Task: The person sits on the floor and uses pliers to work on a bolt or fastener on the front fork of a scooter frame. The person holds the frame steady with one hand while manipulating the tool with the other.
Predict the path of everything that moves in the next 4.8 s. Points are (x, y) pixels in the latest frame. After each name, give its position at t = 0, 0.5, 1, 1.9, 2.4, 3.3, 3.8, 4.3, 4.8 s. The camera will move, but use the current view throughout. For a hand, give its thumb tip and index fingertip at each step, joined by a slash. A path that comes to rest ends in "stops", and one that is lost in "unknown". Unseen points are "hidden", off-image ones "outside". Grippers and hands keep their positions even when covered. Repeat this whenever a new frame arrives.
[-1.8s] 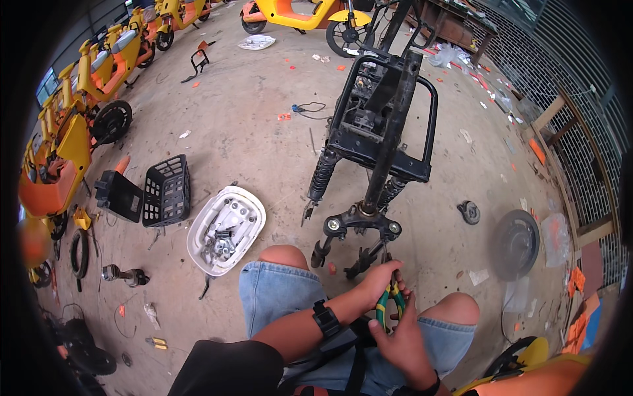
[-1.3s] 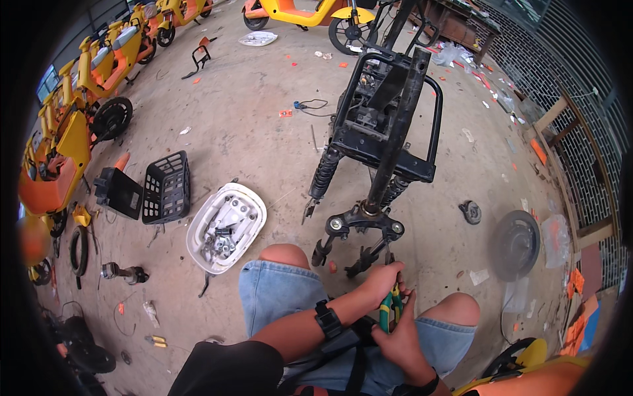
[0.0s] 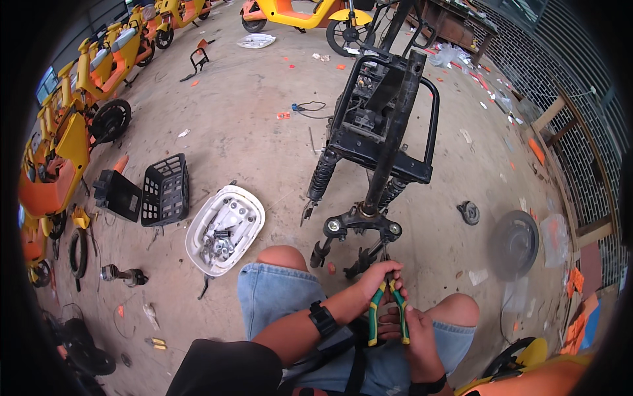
left hand: (400, 264)/(396, 275) (400, 263)/(399, 278) (400, 260)/(397, 273) (405, 263)/(397, 278) (402, 255)/(394, 272) (403, 265)/(398, 280) (377, 245)/(390, 253) stops
right hand: (409, 306)/(392, 308) (366, 331)/(412, 297) (380, 327)/(395, 297) (418, 317)/(383, 304) (407, 309)/(385, 304) (397, 316)/(382, 307) (391, 313)/(383, 311) (390, 320)/(385, 314) (388, 325)/(385, 316)

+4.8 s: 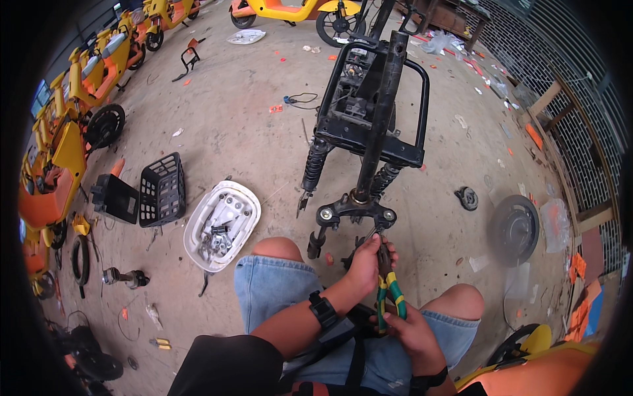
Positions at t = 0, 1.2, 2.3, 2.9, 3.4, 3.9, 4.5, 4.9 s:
right hand: (386, 314)/(383, 306) (380, 312)/(379, 311) (398, 301)/(365, 298) (401, 298)/(363, 297) (399, 297)/(381, 293) (363, 319)/(401, 282) (370, 319)/(400, 280) (367, 312)/(400, 281)

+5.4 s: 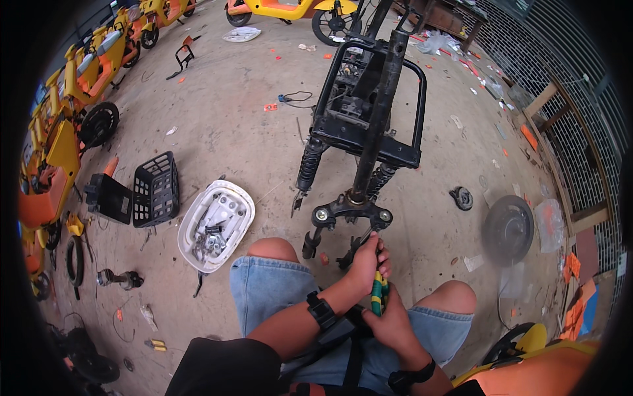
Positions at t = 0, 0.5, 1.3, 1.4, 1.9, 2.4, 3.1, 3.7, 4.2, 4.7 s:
right hand: (367, 311)/(389, 284) (369, 314)/(375, 290) (372, 316)/(368, 298) (373, 317)/(369, 295) (381, 327)/(379, 290) (383, 322)/(379, 288) (378, 311)/(377, 288) (381, 302)/(371, 295) (391, 293)/(365, 294) (389, 295)/(358, 292)

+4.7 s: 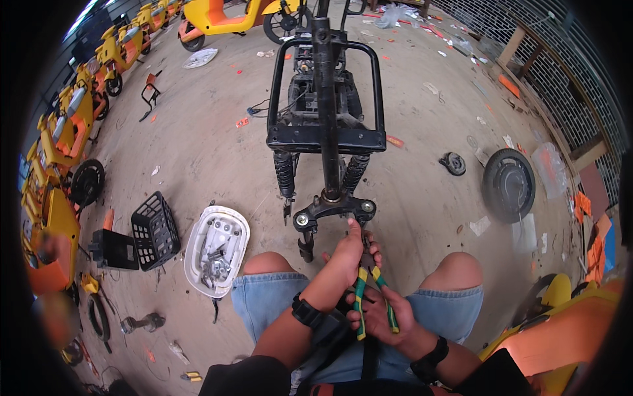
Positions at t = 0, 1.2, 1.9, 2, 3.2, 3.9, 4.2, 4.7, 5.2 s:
left hand: (352, 219)/(371, 240) (353, 221)/(369, 236) (347, 221)/(367, 236) (349, 222)/(369, 237) (359, 232)/(365, 240) (361, 232)/(367, 243) (361, 231)/(365, 242) (366, 230)/(375, 245) (383, 240)/(374, 254)
right hand: (387, 286)/(355, 289) (379, 286)/(357, 289) (384, 282)/(351, 292) (384, 282)/(351, 292) (391, 278)/(356, 290) (387, 282)/(356, 291) (386, 282)/(356, 292) (392, 278)/(359, 293) (397, 275)/(358, 293)

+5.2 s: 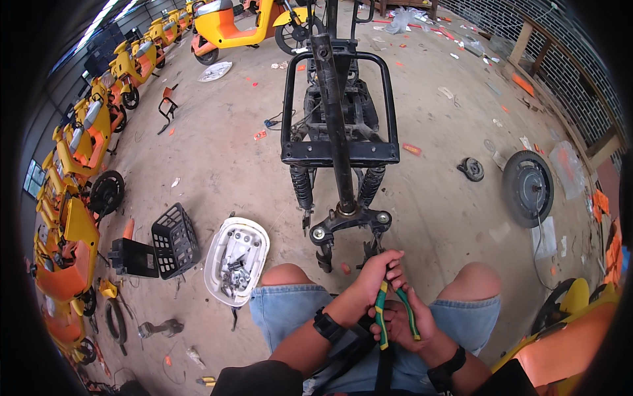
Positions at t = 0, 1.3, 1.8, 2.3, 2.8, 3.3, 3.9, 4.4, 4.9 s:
green and yellow pliers: (391, 295) (394, 295) (396, 295) (393, 288) (395, 284) (395, 282) (389, 287) (385, 290) (386, 291)
left hand: (400, 251)/(391, 265) (404, 250)/(398, 266) (408, 273)/(404, 276) (405, 286)/(407, 286) (404, 279)/(397, 289) (322, 200)/(325, 221) (331, 199)/(330, 219) (326, 195)/(333, 206) (357, 234)/(362, 238)
right hand: (413, 287)/(374, 304) (377, 325)/(412, 285) (387, 326)/(403, 284) (387, 325)/(398, 282) (389, 327)/(393, 288) (389, 322)/(412, 284) (389, 325)/(411, 286) (383, 330)/(396, 293) (384, 333)/(397, 293)

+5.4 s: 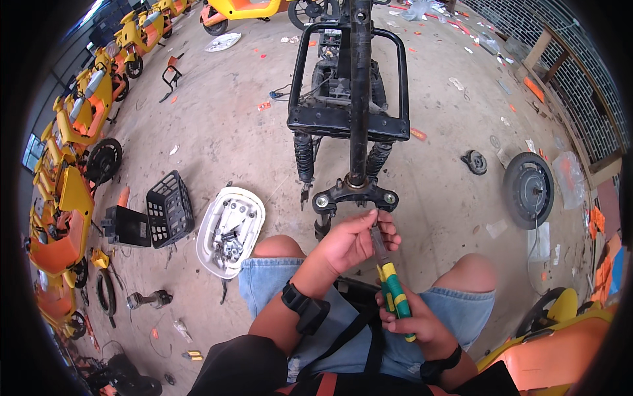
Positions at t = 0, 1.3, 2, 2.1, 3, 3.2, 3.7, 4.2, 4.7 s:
left hand: (371, 210)/(389, 219) (379, 218)/(391, 216) (372, 218)/(388, 215) (370, 218)/(387, 215) (374, 220)/(385, 228) stops

